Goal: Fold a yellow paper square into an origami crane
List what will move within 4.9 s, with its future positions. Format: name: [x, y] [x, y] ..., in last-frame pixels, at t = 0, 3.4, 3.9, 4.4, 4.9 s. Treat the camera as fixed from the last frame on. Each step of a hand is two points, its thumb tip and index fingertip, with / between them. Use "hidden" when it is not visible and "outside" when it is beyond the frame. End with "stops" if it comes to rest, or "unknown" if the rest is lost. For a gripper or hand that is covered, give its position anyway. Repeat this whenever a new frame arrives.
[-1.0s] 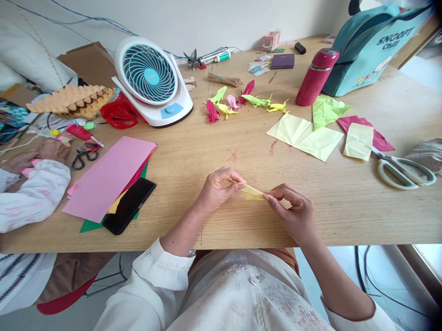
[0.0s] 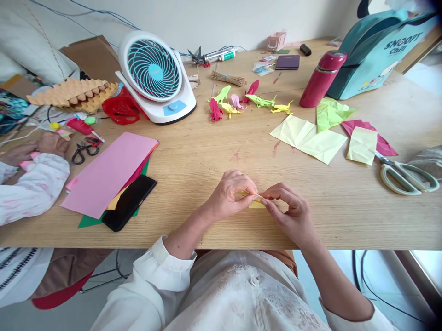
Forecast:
pale yellow folded origami paper: [256, 202] [243, 191] [239, 189] [243, 190] [231, 190]
right hand: [263, 202]/[262, 202] [248, 186]/[252, 175] [244, 182]/[249, 171] [248, 180]/[251, 171] [240, 190]/[244, 177]

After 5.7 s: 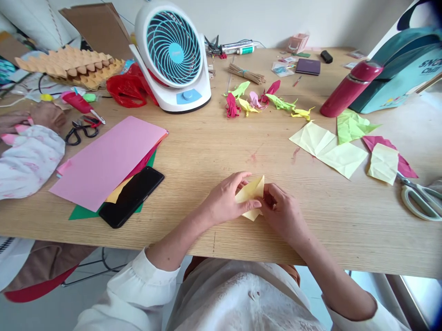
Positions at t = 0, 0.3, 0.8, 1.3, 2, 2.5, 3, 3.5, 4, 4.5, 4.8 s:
pale yellow folded origami paper: [251, 194] [256, 195] [258, 196] [260, 198] [263, 200] [264, 204] [265, 207] [265, 207] [272, 216] [273, 219] [275, 222]
left hand: [258, 203]/[254, 177] [246, 199]/[251, 185] [249, 197]/[250, 193] [250, 196]/[253, 193] [255, 198]/[258, 197] [253, 201]/[260, 200] [253, 204]/[259, 205] [255, 205]/[260, 205] [264, 198]/[264, 206] [274, 186]/[268, 185] [274, 189]/[269, 190]
right hand: [259, 198]/[264, 202] [262, 198]/[265, 201] [260, 191]/[264, 194] [263, 189]/[266, 193] [268, 185]/[270, 192] [272, 182]/[273, 187] [274, 182]/[275, 186] [275, 180]/[275, 186] [274, 182]/[272, 187] [271, 186]/[274, 182] [268, 188]/[274, 183]

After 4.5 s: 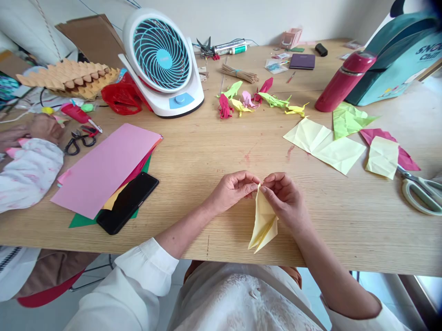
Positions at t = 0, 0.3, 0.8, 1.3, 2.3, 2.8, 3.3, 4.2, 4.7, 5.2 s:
pale yellow folded origami paper: [264, 221] [266, 224] [270, 226] [268, 227] [261, 225] [263, 227] [268, 230] [260, 228] [251, 219] [257, 217]
left hand: [263, 187]/[259, 186] [263, 191]/[260, 191] [263, 191]/[257, 192] [260, 190]/[257, 190] [263, 191]/[260, 190] [265, 193]/[258, 193] [263, 194]/[255, 195] [258, 191]/[251, 192] [254, 189]/[250, 192] [265, 186]/[255, 187]
right hand: [261, 187]/[265, 183] [259, 190]/[265, 184] [259, 190]/[265, 185] [258, 193]/[263, 186] [258, 192]/[262, 186] [259, 191]/[263, 187] [257, 193]/[262, 188] [256, 196]/[257, 191] [257, 207]/[252, 197] [265, 207]/[261, 203]

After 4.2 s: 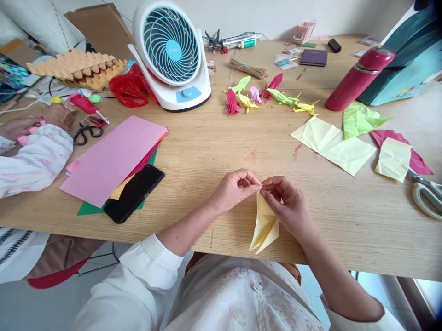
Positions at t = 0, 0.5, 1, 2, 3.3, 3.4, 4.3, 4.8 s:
pale yellow folded origami paper: [264, 223] [255, 215] [261, 213] [266, 210] [261, 211] [260, 211] [263, 210] [270, 210]
left hand: [264, 187]/[256, 188] [260, 185]/[256, 188] [272, 183]/[261, 183] [283, 179]/[270, 178] [281, 179]/[272, 179] [282, 177]/[271, 178] [281, 176]/[273, 178] [283, 187]/[279, 189]
right hand: [262, 192]/[263, 187] [262, 204]/[257, 193] [270, 204]/[266, 199] [273, 201]/[281, 208] [267, 192]/[267, 185] [267, 192]/[267, 186] [271, 188]/[272, 190] [278, 184]/[281, 187]

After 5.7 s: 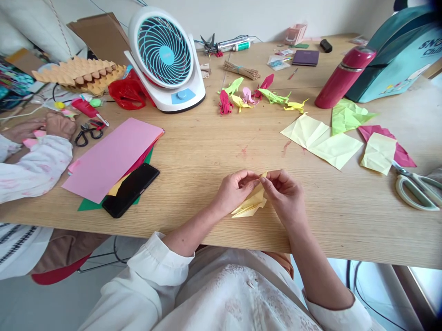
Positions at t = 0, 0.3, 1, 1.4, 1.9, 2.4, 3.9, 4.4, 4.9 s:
pale yellow folded origami paper: [252, 201] [246, 208] [237, 213] [234, 214] [234, 212] [233, 214] [224, 213] [224, 214] [229, 213]
left hand: [261, 181]/[261, 183] [243, 198]/[242, 197] [231, 211]/[231, 212] [221, 215]/[224, 218] [227, 208]/[228, 210] [221, 215]/[230, 212] [215, 225]/[221, 218] [217, 224]/[222, 219] [221, 230]/[227, 223]
right hand: [261, 179]/[263, 182] [247, 183]/[248, 188] [238, 189]/[238, 193] [237, 190]/[236, 193] [236, 190]/[234, 193] [236, 191]/[235, 194] [227, 192]/[225, 195] [229, 197]/[227, 199] [233, 194]/[234, 197]

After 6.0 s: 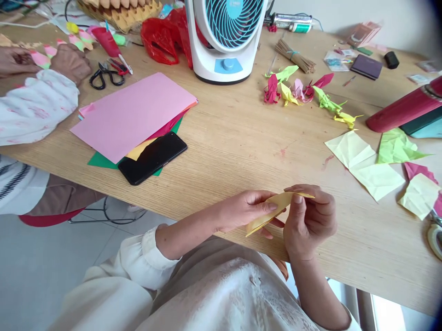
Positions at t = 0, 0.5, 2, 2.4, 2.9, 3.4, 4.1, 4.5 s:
pale yellow folded origami paper: [275, 207] [273, 205] [274, 202] [272, 206] [266, 203] [267, 209] [267, 207] [264, 209]
left hand: [281, 206]/[293, 207] [279, 200]/[291, 201] [270, 193]/[289, 186] [274, 198]/[288, 207] [272, 220]/[285, 201] [273, 217]/[285, 181] [271, 199]/[269, 199] [270, 204]/[268, 198]
right hand: [297, 195]/[298, 198] [288, 198]/[292, 198] [306, 208]/[311, 211] [294, 195]/[300, 196] [279, 192]/[279, 191] [278, 211]/[279, 207] [280, 204]/[281, 201] [276, 205]/[272, 198]

